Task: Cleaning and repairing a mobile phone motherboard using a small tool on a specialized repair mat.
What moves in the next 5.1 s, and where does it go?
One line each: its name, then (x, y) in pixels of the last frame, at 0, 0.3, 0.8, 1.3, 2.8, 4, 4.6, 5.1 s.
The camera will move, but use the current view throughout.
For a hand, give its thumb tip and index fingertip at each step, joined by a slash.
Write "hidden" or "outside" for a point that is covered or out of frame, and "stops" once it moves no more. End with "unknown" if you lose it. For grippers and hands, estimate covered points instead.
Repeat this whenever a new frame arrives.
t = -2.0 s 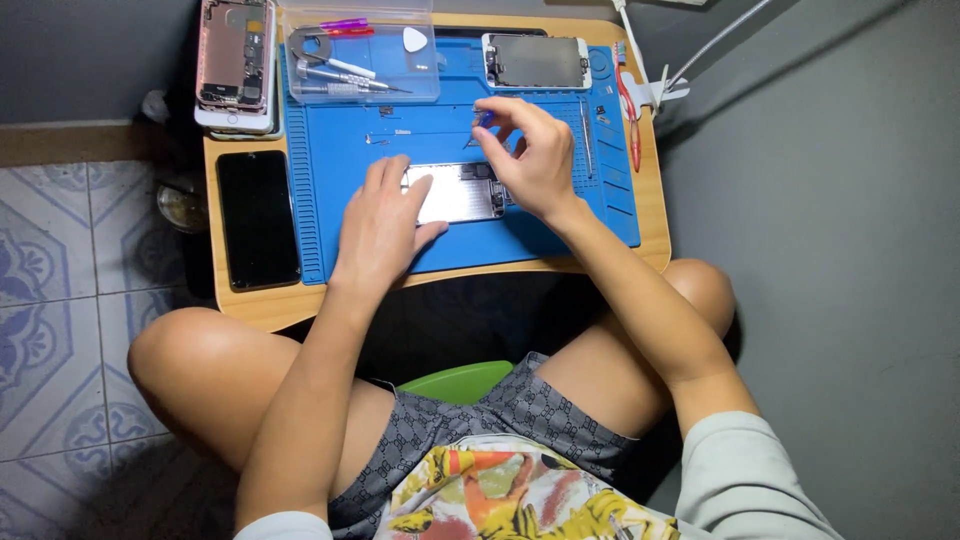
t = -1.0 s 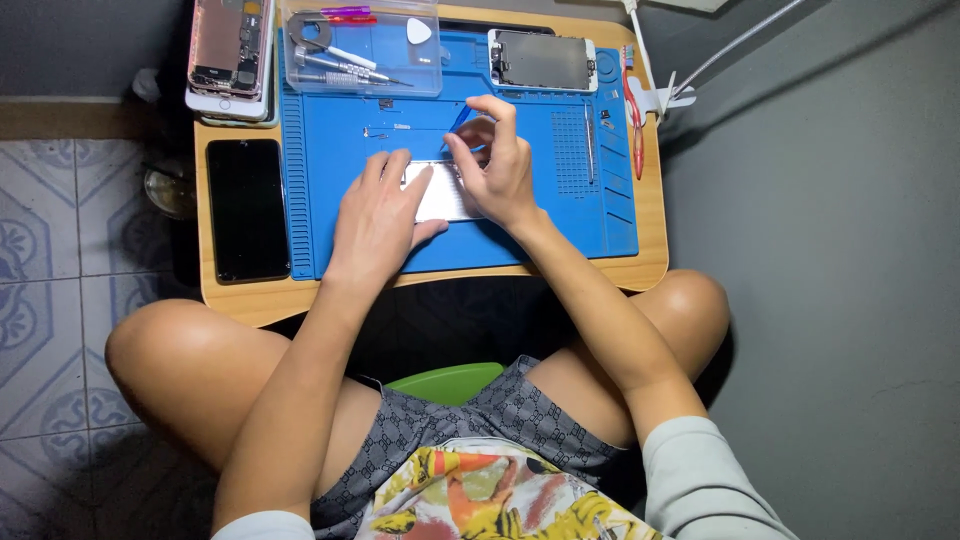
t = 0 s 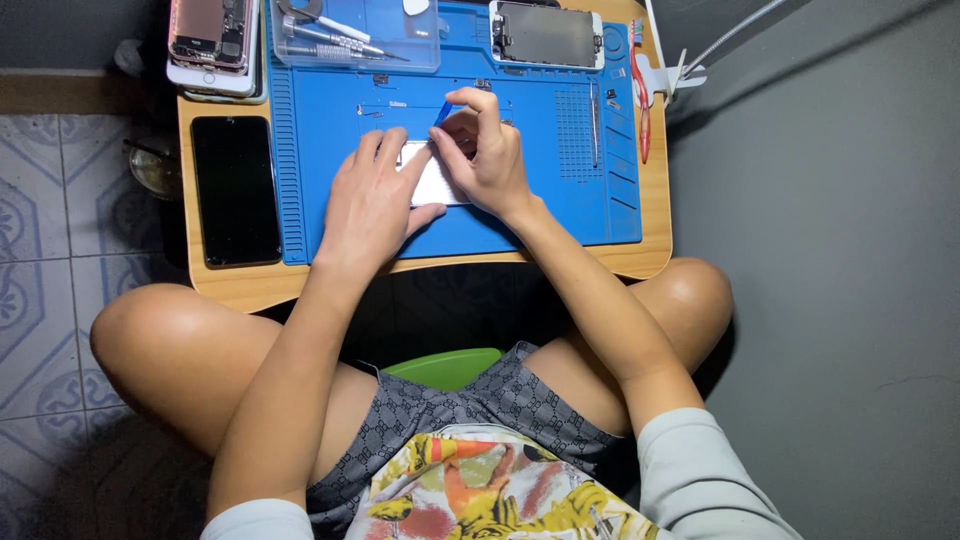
right hand: (434, 132)/(451, 102) (432, 132)/(451, 102) (431, 134)/(448, 104) (431, 135)/(446, 105) (424, 109)/(422, 103) (435, 107)/(424, 89) (428, 110)/(422, 96) (431, 114)/(428, 98)

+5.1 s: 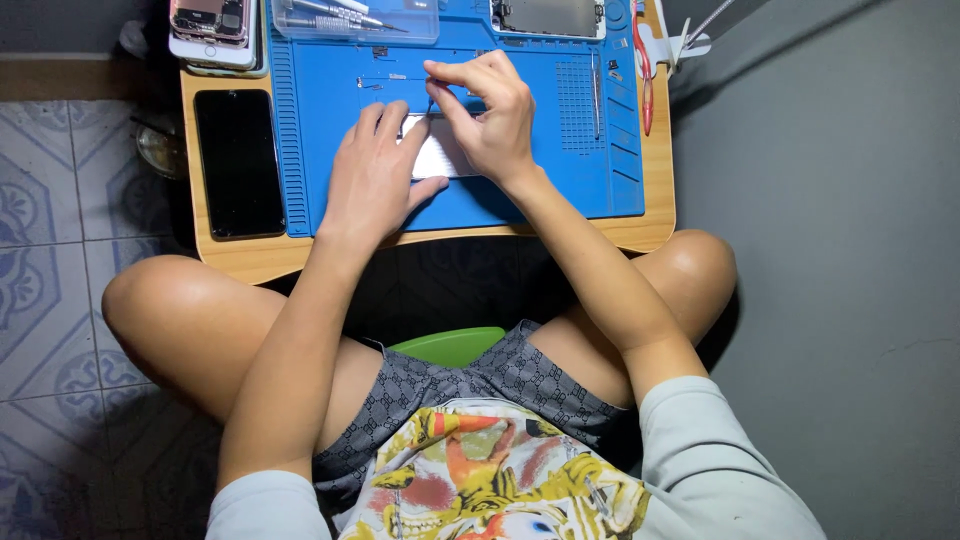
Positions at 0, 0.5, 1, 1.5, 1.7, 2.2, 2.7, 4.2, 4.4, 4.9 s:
small blue screwdriver: (430, 96) (426, 96) (442, 79) (461, 81) (463, 83) (469, 78) (468, 82) (469, 84) (472, 79) (452, 112)
left hand: (442, 181)/(422, 124) (444, 181)/(417, 123) (444, 182)/(419, 124) (443, 182)/(419, 125) (443, 179)/(427, 124) (443, 183)/(423, 133) (442, 187)/(422, 128) (421, 196)/(418, 120) (420, 193)/(404, 146) (421, 194)/(404, 144)
right hand: (430, 83)/(427, 67) (424, 84)/(420, 72) (448, 65)/(442, 46) (469, 64)/(468, 45) (473, 63)/(472, 42) (478, 59)/(478, 38) (476, 61)/(478, 39) (470, 76)/(468, 55) (461, 82)/(464, 77) (445, 111)/(443, 111)

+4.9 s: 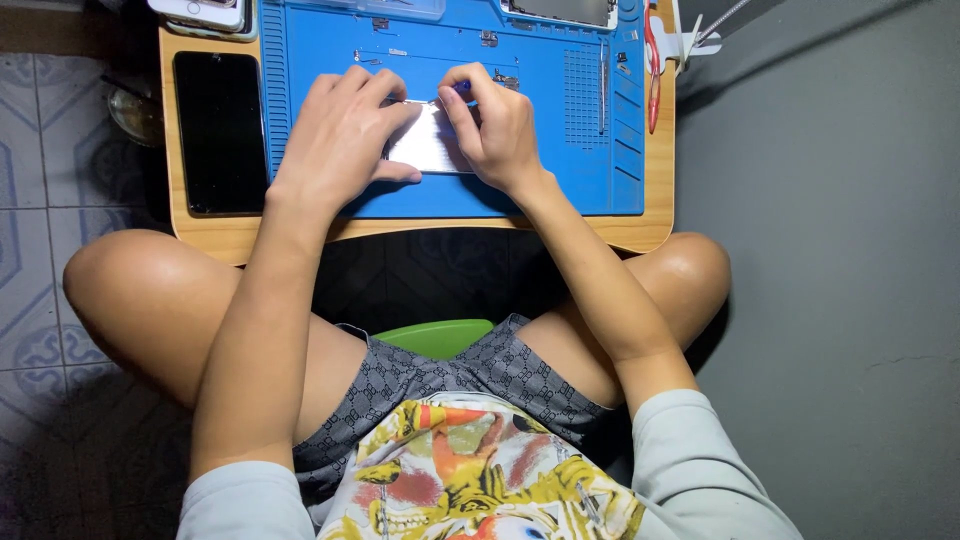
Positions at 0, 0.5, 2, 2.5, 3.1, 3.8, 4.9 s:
small blue screwdriver: (456, 93) (453, 95) outside stops
phone motherboard: hidden hidden (516, 127) (518, 113) (530, 112) (461, 123) (459, 133)
red and white toothbrush: (653, 57) (653, 57) (653, 57) (653, 57) (653, 57) (656, 39) (527, 145)
open silver phone housing: (435, 138) (434, 136) (434, 130) (435, 127) (442, 123) stops
left hand: (416, 178)/(401, 124) (415, 177)/(400, 125) (405, 163)/(395, 124) (426, 171)/(402, 113) (421, 161)/(413, 108) (469, 148)/(456, 106) (468, 142)/(458, 108)
right hand: (447, 92)/(445, 92) (441, 96)/(441, 97) outside (526, 147)/(520, 77) (540, 108)/(541, 74) (654, 43)/(649, 47) (524, 154)/(517, 121)

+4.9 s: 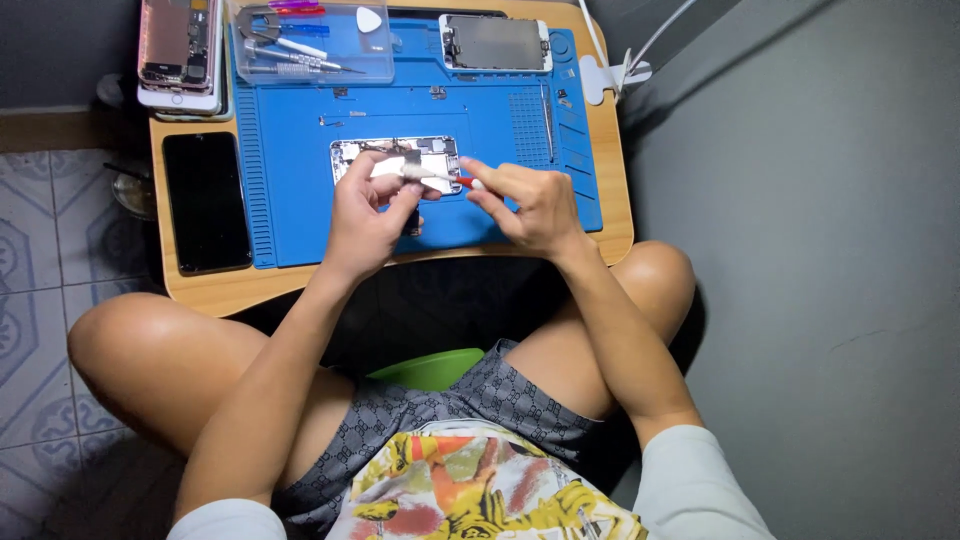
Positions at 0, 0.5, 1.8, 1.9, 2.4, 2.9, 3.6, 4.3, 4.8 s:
red and white toothbrush: (471, 183) (460, 182) (466, 173) (460, 189) (459, 187) (472, 176) (460, 177) (452, 172) (458, 178)
left hand: (420, 187)/(409, 159) (419, 182)/(408, 151) (415, 187)/(404, 153) (416, 185)/(405, 152) (411, 185)/(403, 148) (406, 180)/(394, 143) (414, 189)/(404, 150) (406, 189)/(383, 136) (408, 196)/(400, 159)
right hand: (470, 192)/(460, 164) (461, 192)/(451, 166) (466, 183)/(460, 168) (459, 200)/(450, 187) (458, 198)/(453, 185) (465, 184)/(457, 168) (459, 187)/(451, 167) stops

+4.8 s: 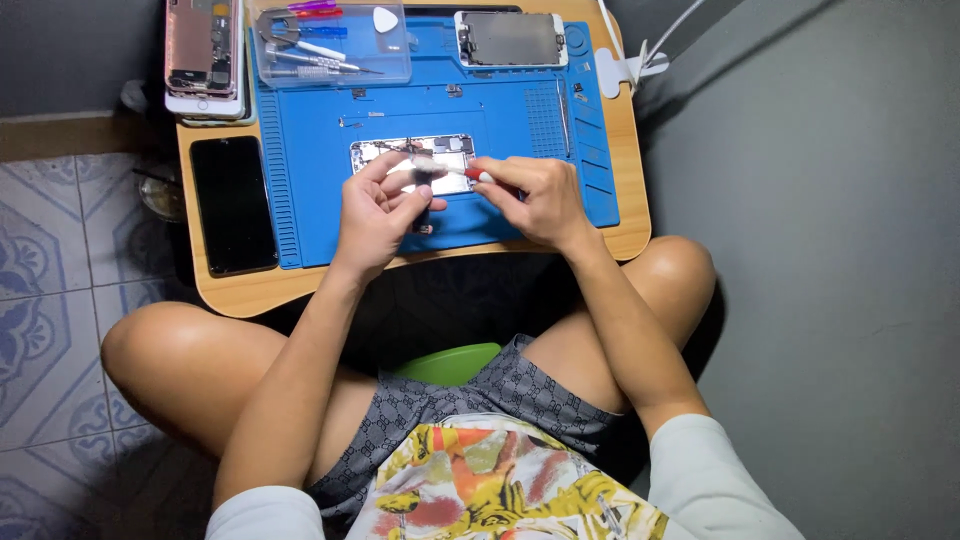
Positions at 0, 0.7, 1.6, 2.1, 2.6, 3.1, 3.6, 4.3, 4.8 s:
phone motherboard: (422, 181) (423, 174) (428, 177) (429, 177) (425, 161) (427, 156) (421, 149) (408, 143) (415, 147)
red and white toothbrush: (478, 174) (490, 163) (480, 181) (482, 175) (477, 181) (482, 176) (480, 178) (469, 197) (477, 192)
left hand: (428, 192)/(421, 156) (432, 184)/(422, 147) (431, 190)/(425, 153) (437, 195)/(427, 150) (443, 199)/(421, 135) (441, 197)/(416, 127) (433, 192)/(406, 122) (409, 159)/(398, 131) (419, 163)/(412, 142)
right hand: (477, 182)/(469, 162) (490, 172)/(482, 149) (479, 188)/(471, 172) (482, 185)/(474, 167) (475, 192)/(468, 173) (484, 183)/(472, 173) (483, 186)/(472, 177) (472, 204)/(462, 193) (480, 197)/(471, 187)

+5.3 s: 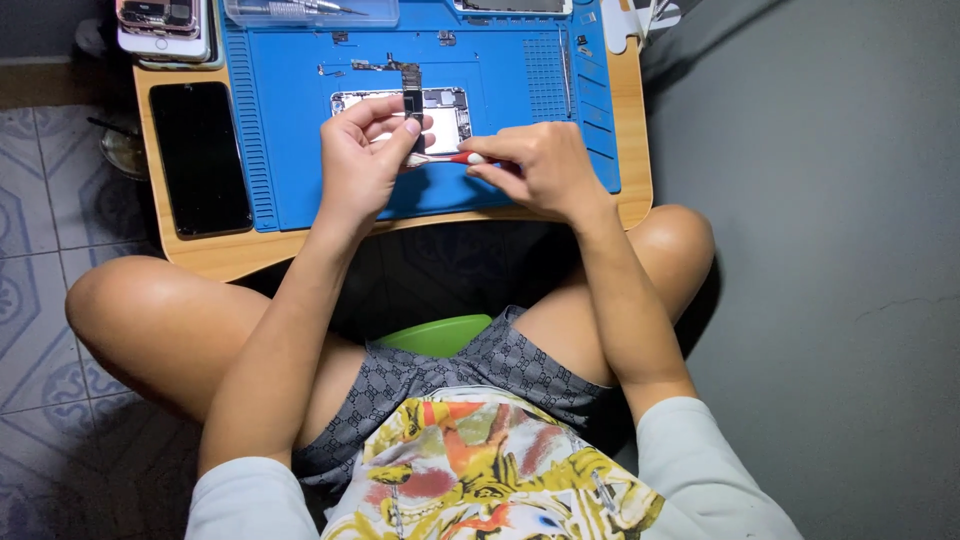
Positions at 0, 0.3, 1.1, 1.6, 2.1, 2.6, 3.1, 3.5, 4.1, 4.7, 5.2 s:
phone motherboard: (413, 105) (388, 95) (421, 109) (423, 112) stops
red and white toothbrush: (466, 158) (503, 139) (481, 144) (481, 138) (483, 129) (483, 123) (486, 115) (482, 130) (486, 113) stops
left hand: (418, 123)/(410, 105) (394, 111)/(384, 86) (437, 156)/(422, 109) stops
right hand: (469, 162)/(461, 151) (506, 144)/(495, 131) (482, 151)/(473, 142) (482, 146)/(469, 136) (485, 139)/(475, 124) (483, 135)/(473, 122) (486, 128)/(478, 110) (484, 141)/(473, 126) (489, 127)/(479, 109) (491, 122)/(483, 105) (492, 121)/(484, 101)

